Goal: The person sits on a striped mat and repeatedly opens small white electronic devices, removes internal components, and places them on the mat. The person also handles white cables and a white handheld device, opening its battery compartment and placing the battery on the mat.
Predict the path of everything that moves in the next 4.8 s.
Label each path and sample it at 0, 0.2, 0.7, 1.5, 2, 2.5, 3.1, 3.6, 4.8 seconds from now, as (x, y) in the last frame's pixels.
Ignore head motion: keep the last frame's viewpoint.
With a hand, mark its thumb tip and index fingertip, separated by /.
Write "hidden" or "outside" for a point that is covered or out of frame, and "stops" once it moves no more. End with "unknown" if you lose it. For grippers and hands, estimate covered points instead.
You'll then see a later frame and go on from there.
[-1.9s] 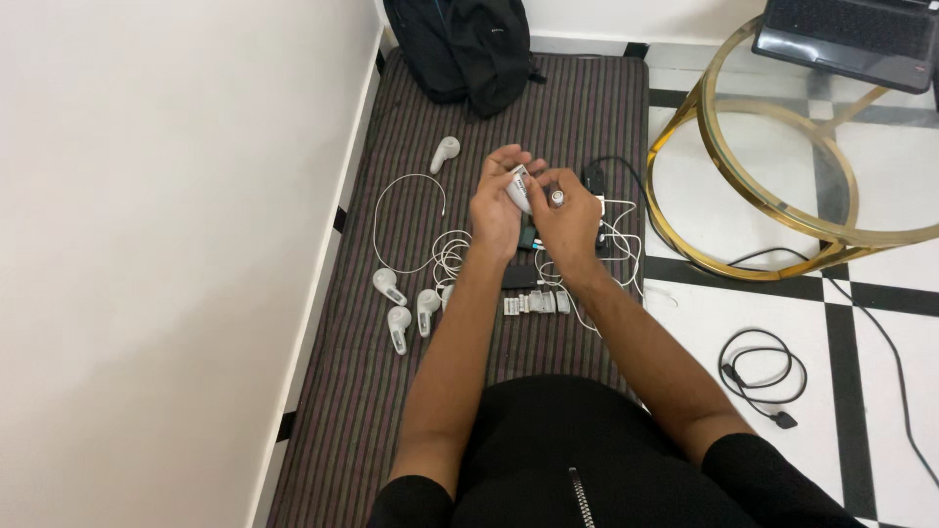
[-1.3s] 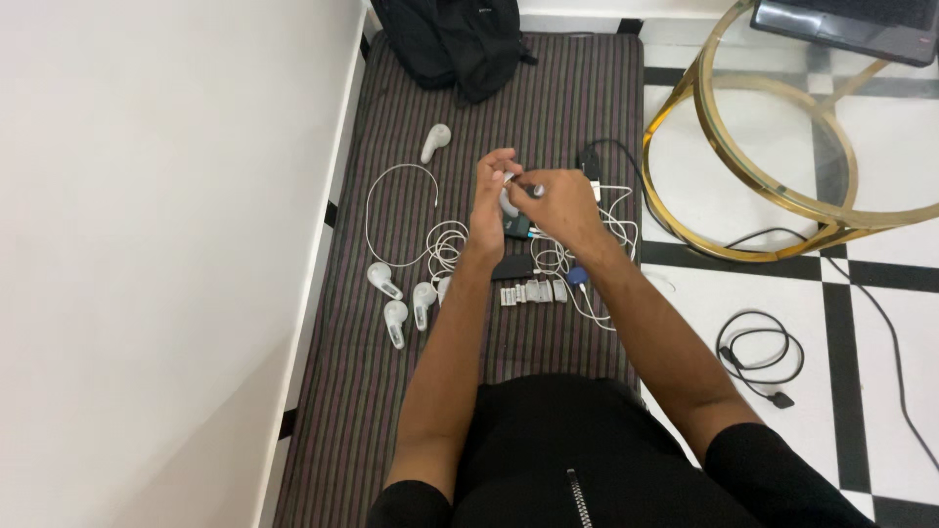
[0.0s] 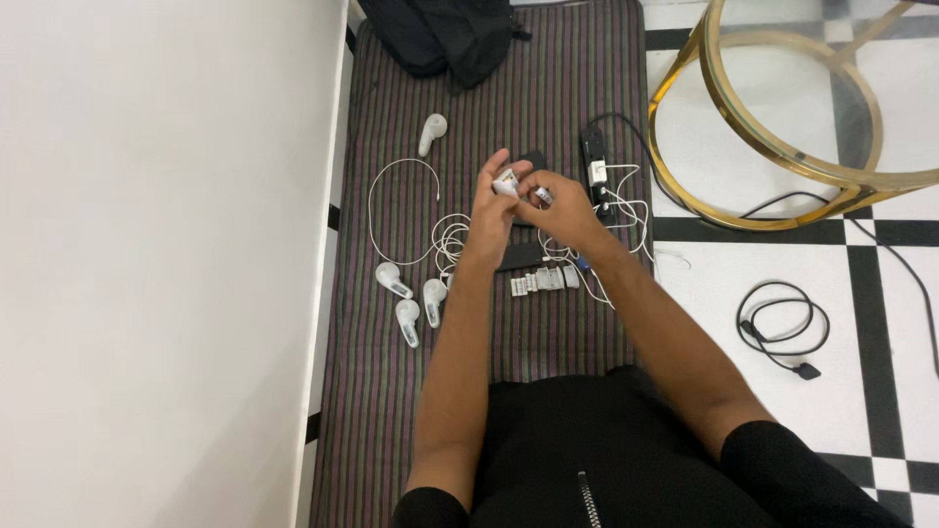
white plastic battery holder: (506, 185) (505, 179) (515, 194) (504, 187) (500, 188) (492, 195) (499, 180) (535, 173) (544, 176)
white AA battery: (543, 195) (540, 193) hidden hidden (537, 198) (524, 209) (530, 191) (526, 230) (520, 218)
white AA battery: hidden hidden hidden hidden hidden hidden (505, 218) (520, 232) (515, 231)
left hand: (513, 198)/(506, 153) (509, 181)/(517, 161) (506, 195)/(515, 192) (502, 178)/(506, 174) (490, 180)/(510, 175) (483, 191)/(498, 177) (480, 197)/(497, 168) (515, 208)/(522, 202) (507, 200)/(521, 191)
right hand: (514, 206)/(521, 193) (518, 192)/(520, 180) (525, 173)/(516, 183) (520, 180)/(510, 181) (508, 197)/(508, 181) (496, 205)/(493, 185) (507, 176)/(509, 167) (547, 170)/(542, 181) (556, 165)/(552, 180)

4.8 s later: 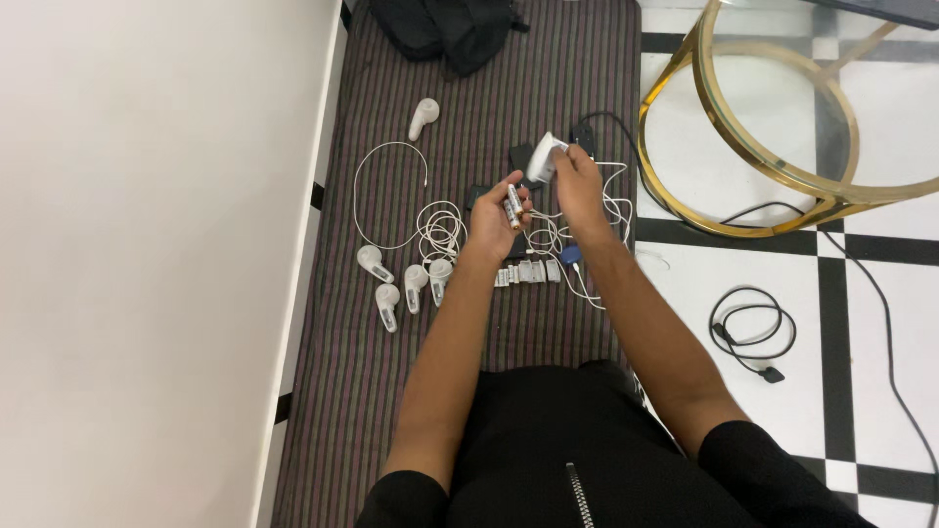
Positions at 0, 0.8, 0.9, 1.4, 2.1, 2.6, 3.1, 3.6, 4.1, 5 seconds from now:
white plastic battery holder: (544, 158) (542, 193) (539, 197) (526, 242) (516, 272) (509, 272) (509, 271) (528, 266) (525, 273) (536, 282)
white AA battery: (516, 199) (519, 207) (518, 210) (493, 254) (473, 256) (484, 262) stops
white AA battery: (511, 213) (513, 219) (512, 222) (491, 264) (470, 265) (474, 263) stops
left hand: (505, 181)/(519, 173) (509, 190)/(517, 188) (508, 193)/(516, 191) (491, 239)/(495, 233) (476, 254)/(472, 248) (482, 263)/(482, 251) (475, 255)/(475, 244) (501, 258)/(502, 250) (502, 256)/(505, 250) (449, 244)/(449, 238)
right hand: (556, 148)/(552, 164) (548, 179)/(538, 182) (544, 185)/(536, 189) (524, 229)/(518, 230) (514, 262)/(513, 263) (506, 262)/(505, 262) (505, 263)/(510, 258) (525, 260)/(531, 257) (523, 269)/(529, 267) (463, 244)/(469, 229)

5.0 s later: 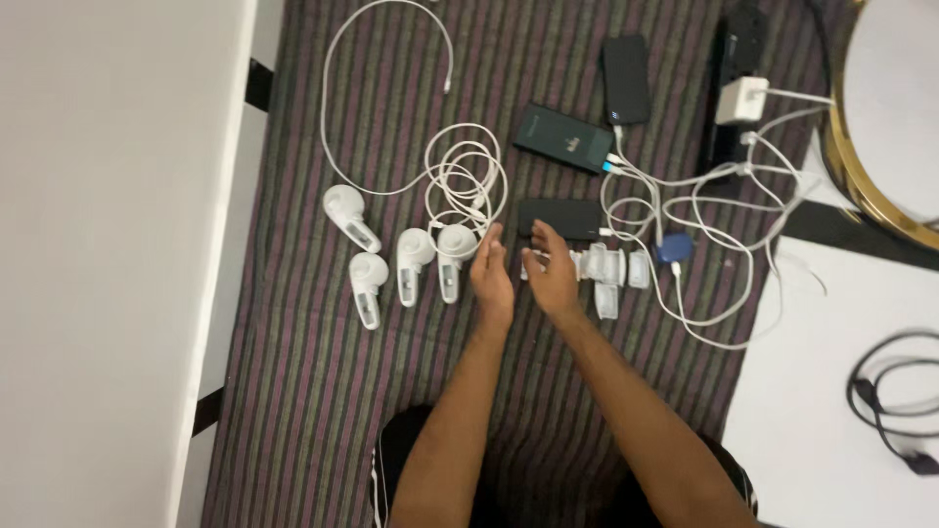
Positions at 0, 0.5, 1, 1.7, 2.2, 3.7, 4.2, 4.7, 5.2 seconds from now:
bundle of white cables: (464, 180) (475, 175) (481, 170) (485, 164) (486, 156) (879, 527) hidden hidden outside
left hand: (495, 243)/(495, 226) (488, 210)/(478, 190) (481, 195)/(457, 166) (478, 180)/(465, 174) (469, 175)/(463, 163) unknown
right hand: (524, 251)/(538, 221) (487, 202)/(507, 162) (492, 204)/(505, 161) (496, 197)/(506, 150) (521, 164)/(527, 140) outside/(882, 420) unknown

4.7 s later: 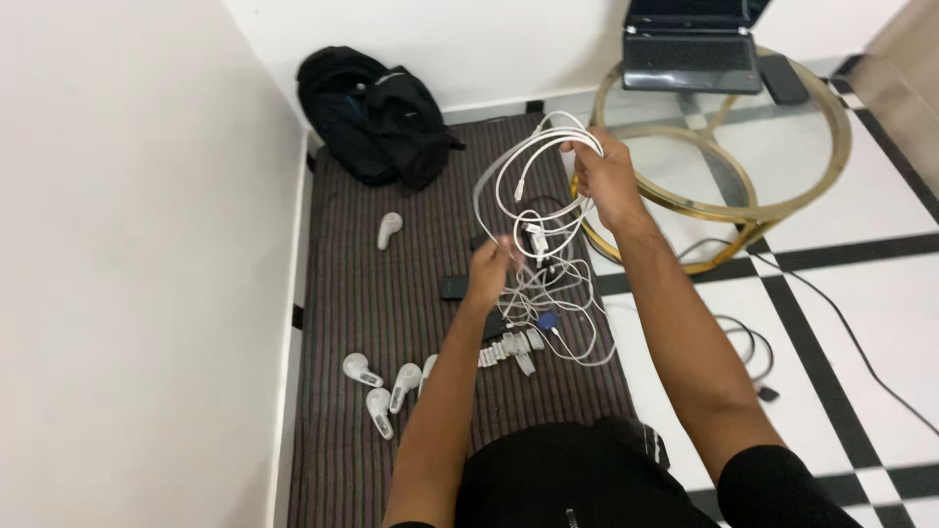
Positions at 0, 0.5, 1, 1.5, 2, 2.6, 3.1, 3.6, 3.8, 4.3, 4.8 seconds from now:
bundle of white cables: (547, 186) (580, 201) (620, 161) (639, 147) (646, 166) (622, 189) (635, 194) (712, 151) (761, 129) (748, 144) (707, 162)
left hand: (505, 239)/(520, 244) (554, 174)/(571, 179) (582, 172)/(570, 154) (616, 249)/(599, 201) (584, 226)/(586, 225) (596, 183)/(606, 170) (619, 181)/(633, 150) (617, 210)/(604, 180) (655, 235)/(648, 229) (677, 138)/(684, 154) (687, 103)/(693, 120)
right hand: (576, 141)/(567, 151) (581, 194)/(578, 200) (627, 145)/(625, 147) (656, 131)/(650, 135) (658, 146)/(659, 141) (605, 210)/(626, 184) (611, 202)/(615, 197) (696, 155)/(700, 155) (739, 134)/(739, 135) (747, 147)/(746, 144) (695, 168)/(697, 162)

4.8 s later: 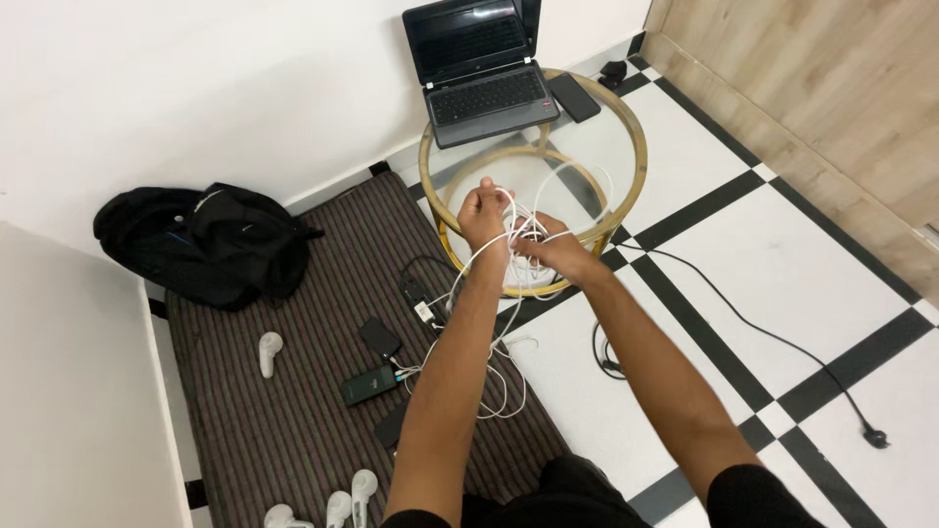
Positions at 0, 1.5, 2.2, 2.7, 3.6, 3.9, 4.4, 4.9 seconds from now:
bundle of white cables: (524, 235) (527, 175) (518, 172) (529, 167) (529, 167) hidden hidden hidden
left hand: (486, 183)/(500, 194) (485, 213)/(480, 211) (491, 212)/(480, 217) (458, 224)/(458, 221) (297, 351)/(296, 343) (257, 375)/(249, 373) (260, 380)/(235, 380) (275, 383)/(252, 386)
right hand: (515, 245)/(517, 235) (524, 184)/(526, 166) (510, 206)/(518, 157) (479, 210)/(497, 171) (338, 323)/(340, 292) (295, 362)/(298, 334) (273, 373)/(271, 354) (303, 394)/(289, 363)

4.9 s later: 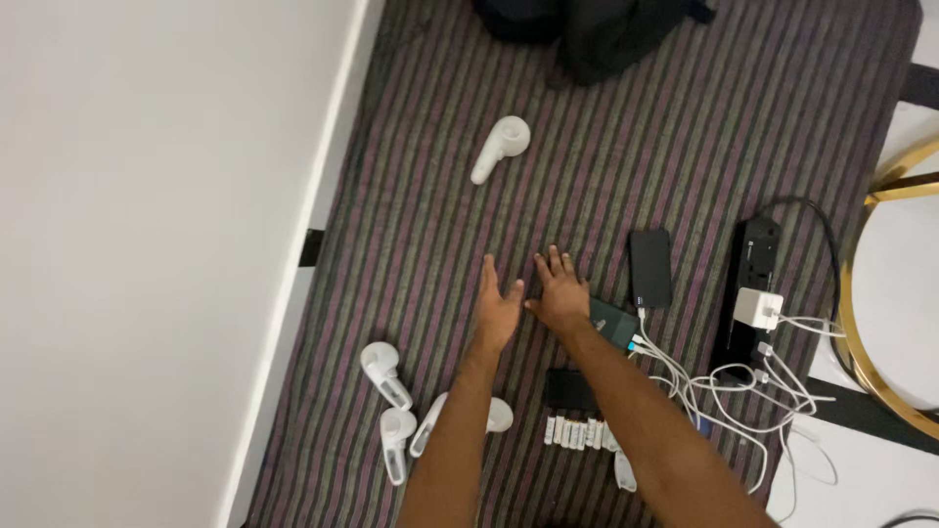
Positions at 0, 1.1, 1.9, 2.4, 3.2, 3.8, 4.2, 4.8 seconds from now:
white VR controller: (502, 145) (502, 145) (502, 145) (504, 193) (531, 254) (563, 274) (608, 335) outside
left hand: (520, 283)/(487, 255) (506, 230)/(473, 204) (500, 195)/(475, 180) (510, 224)/(502, 226) (542, 296)/(535, 293) (536, 329)/(524, 308) (621, 439)/(484, 375) outside
right hand: (528, 307)/(539, 254) (524, 304)/(536, 259) (514, 262)/(518, 217) (516, 259)/(520, 215) (537, 270)/(532, 257) (583, 316)/(576, 277) (685, 399)/(627, 366) outside

